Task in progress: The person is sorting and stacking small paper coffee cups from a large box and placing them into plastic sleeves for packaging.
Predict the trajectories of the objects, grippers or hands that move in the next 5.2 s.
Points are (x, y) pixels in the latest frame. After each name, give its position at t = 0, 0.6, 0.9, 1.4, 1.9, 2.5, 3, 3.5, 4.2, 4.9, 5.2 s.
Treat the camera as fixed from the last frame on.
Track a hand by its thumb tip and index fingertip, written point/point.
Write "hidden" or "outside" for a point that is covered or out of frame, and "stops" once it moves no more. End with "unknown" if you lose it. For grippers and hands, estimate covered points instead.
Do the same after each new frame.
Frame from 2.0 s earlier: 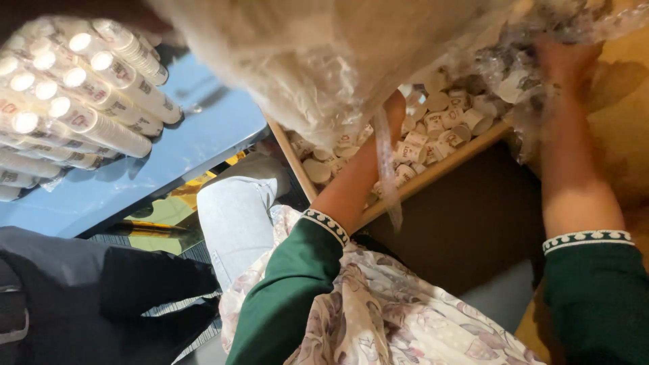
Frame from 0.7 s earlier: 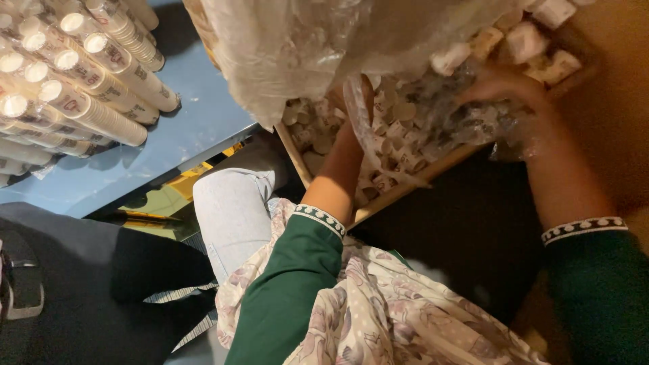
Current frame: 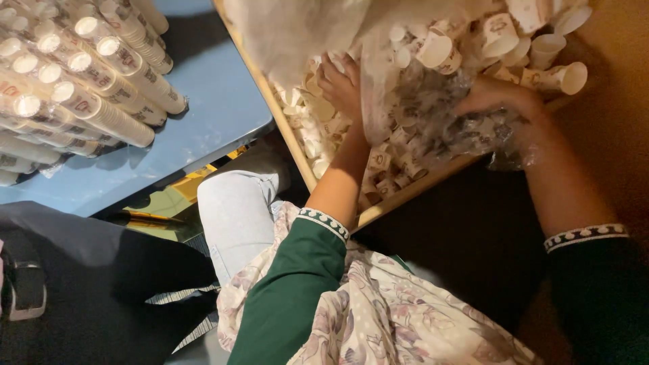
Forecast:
bundle of clear plastic sleeves: (461, 120) (459, 125) (462, 126) (459, 128) (457, 114) (545, 46) (423, 85) (565, 51) (514, 47) (500, 87) (503, 85)
left hand: (350, 59)/(333, 68) (341, 56)/(320, 53) (339, 56)/(320, 53) (350, 58)/(330, 50) (327, 51)/(317, 49) (334, 47)/(319, 43) (359, 38)/(321, 35) (385, 42)/(368, 38) (371, 41)/(371, 29) (403, 51)/(407, 50) (412, 53)/(413, 53)
right hand: (453, 116)/(457, 94) (449, 122)/(451, 106) (450, 120)/(449, 100) (447, 124)/(453, 91) (461, 118)/(458, 83) (554, 21)/outside (416, 74)/(412, 57) (596, 58)/(584, 17) (506, 29)/(523, 26) (506, 77)/(519, 65) (490, 80)/(491, 68)

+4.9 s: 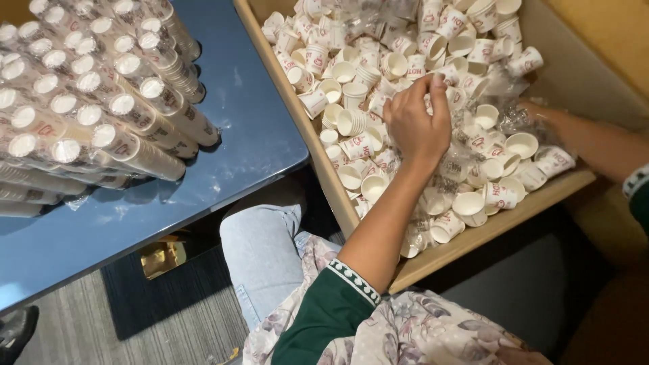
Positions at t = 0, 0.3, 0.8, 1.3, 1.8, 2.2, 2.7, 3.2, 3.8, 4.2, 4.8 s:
bundle of clear plastic sleeves: (512, 106) (515, 105) (525, 107) (544, 110) (520, 90) (552, 78) stops
stack of paper cups: hidden hidden hidden hidden hidden hidden hidden (387, 100) (401, 132) (382, 139) (375, 136)
left hand: (436, 80)/(437, 78) (446, 82)/(444, 80) (434, 80)/(422, 69) (422, 79)/(402, 61) (426, 83)/(409, 64) (438, 86)/(426, 71) (467, 118)/(435, 84) (475, 105)/(454, 79) (371, 144)/(370, 124) (385, 144)/(375, 124) (382, 141)/(364, 119)
right hand: (519, 97)/(530, 86) (503, 101)/(502, 89) unknown

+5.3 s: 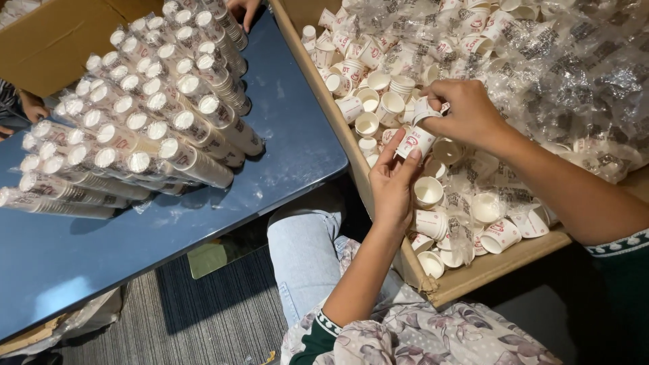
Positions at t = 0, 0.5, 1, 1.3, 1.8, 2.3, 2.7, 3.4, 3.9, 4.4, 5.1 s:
stack of paper cups: (414, 145) (408, 144) (408, 148) (406, 145) (404, 142) (406, 143) (403, 144) (410, 143) (406, 139) (400, 145) (418, 150)
white paper cup: (426, 109) (411, 138) hidden hidden hidden hidden hidden hidden hidden hidden hidden
white paper cup: hidden hidden (440, 151) (423, 111) (408, 132) (409, 133) hidden hidden hidden hidden hidden
white paper cup: hidden hidden hidden hidden hidden hidden (410, 112) (415, 127) hidden hidden hidden
white paper cup: hidden hidden hidden hidden hidden hidden hidden (443, 97) (412, 119) (401, 128) hidden
white paper cup: hidden hidden hidden hidden hidden hidden (438, 165) (438, 165) (438, 165) (438, 165) (425, 132)
left hand: (415, 152)/(404, 130) (403, 149)/(396, 133) (399, 153)/(395, 138) (407, 152)/(398, 137) (393, 148)/(385, 137) (396, 149)/(391, 136) (397, 147)/(391, 137) (399, 148)/(402, 133) (384, 146)/(388, 131) (387, 146)/(387, 128) (409, 147)/(416, 131)
right hand: (428, 121)/(436, 108) (438, 129)/(429, 124) (443, 143)/(457, 138) (436, 110)/(446, 112) (448, 121)/(440, 128) (436, 128)/(451, 121) (434, 108)/(435, 109) (432, 105)/(437, 96) (442, 117)/(438, 116) (442, 155)/(428, 139) (428, 132)/(414, 125)

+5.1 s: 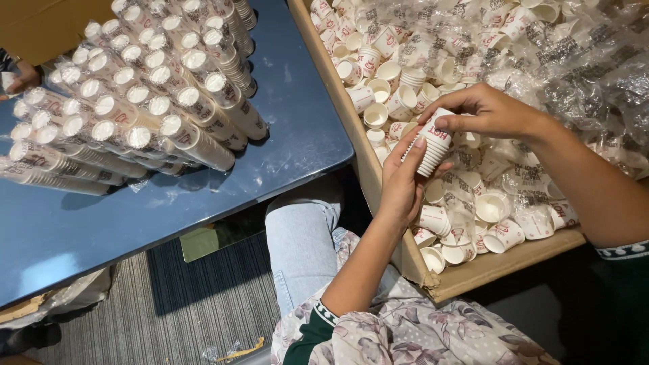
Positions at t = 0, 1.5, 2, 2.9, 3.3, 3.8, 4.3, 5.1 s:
stack of paper cups: (430, 145) (433, 149) (433, 150) (432, 152) (433, 153) (463, 180) (433, 156) (438, 158)
white paper cup: hidden (463, 101) (432, 121) (430, 124) (430, 125) hidden hidden hidden
white paper cup: hidden hidden hidden (446, 95) (456, 94) (500, 124) (434, 123) (442, 127)
left hand: (422, 141)/(429, 125) (413, 139)/(431, 142) (422, 138)/(441, 137) (423, 139)/(438, 139) (425, 140)/(439, 141) (464, 161)/(470, 164) (434, 148)/(434, 128) (434, 145)/(441, 135)
right hand: (441, 127)/(427, 119) (451, 115)/(447, 84) (446, 113)/(430, 77) (447, 127)/(441, 79) (453, 108)/(443, 78) (506, 144)/(460, 133) (444, 98)/(417, 87) (456, 114)/(432, 48)

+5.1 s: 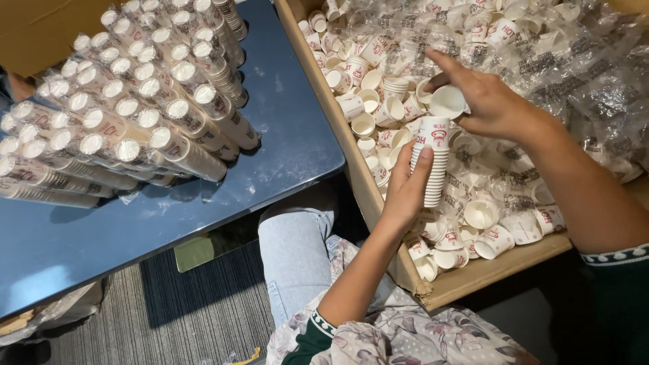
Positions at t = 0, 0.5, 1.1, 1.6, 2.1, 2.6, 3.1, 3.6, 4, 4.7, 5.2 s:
stack of paper cups: (430, 162) (421, 157) (425, 159) (425, 159) (417, 152) (406, 145) (413, 148) (422, 154) (421, 147) (427, 152) (419, 145)
white paper cup: (447, 102) (421, 124) (426, 127) (426, 128) hidden hidden hidden hidden hidden hidden hidden
white paper cup: hidden hidden (445, 74) (444, 91) (417, 113) (402, 118) (411, 119) hidden hidden hidden hidden
white paper cup: hidden hidden hidden hidden hidden hidden (437, 108) (421, 118) (419, 114) hidden hidden
white paper cup: hidden hidden hidden hidden hidden hidden hidden hidden hidden (426, 101) (415, 110)
left hand: (427, 150)/(432, 140) (417, 150)/(407, 125) (421, 153)/(412, 127) (423, 155)/(413, 129) (426, 152)/(399, 121) (413, 149)/(384, 123) (422, 150)/(396, 120) (430, 157)/(403, 122) (427, 153)/(403, 119) (435, 156)/(413, 122) (425, 154)/(399, 120)
right hand: (447, 119)/(422, 55) (443, 103)/(422, 71) (440, 100)/(449, 71) (446, 116)/(430, 80) (420, 133)/(395, 121) (421, 133)/(408, 121) (438, 129)/(426, 109) (434, 128)/(422, 108) (421, 129)/(413, 115) (435, 101)/(416, 98) (439, 115)/(425, 102)

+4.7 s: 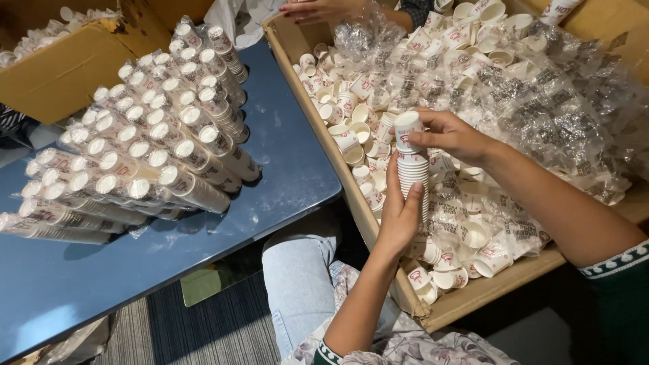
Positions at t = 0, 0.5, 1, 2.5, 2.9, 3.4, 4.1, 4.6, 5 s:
stack of paper cups: (413, 177) (404, 171) (408, 173) (359, 153) (284, 162) stops
white paper cup: (409, 131) (398, 139) (405, 140) hidden hidden hidden hidden hidden hidden
white paper cup: hidden hidden (431, 118) (354, 130) (276, 151) stops
single clear plastic sleeve: hidden hidden hidden (425, 91) (422, 94) (412, 98) (353, 218) (390, 183) (359, 192)
left hand: (420, 181)/(398, 150) (411, 180)/(385, 149) (414, 182)/(389, 151) (373, 179)/(342, 150) (306, 176)/(276, 168) (310, 179)/(272, 186) (330, 182)/(339, 174) (307, 182)/(306, 174) (268, 165)/(278, 167)
right hand: (416, 130)/(400, 128) (424, 142)/(410, 130) (438, 108)/(437, 101) (446, 109)/(439, 97) (456, 123)/(450, 118) (436, 114)/(435, 83) (387, 201)/(376, 178) (343, 160)/(328, 167) (291, 141)/(295, 154)

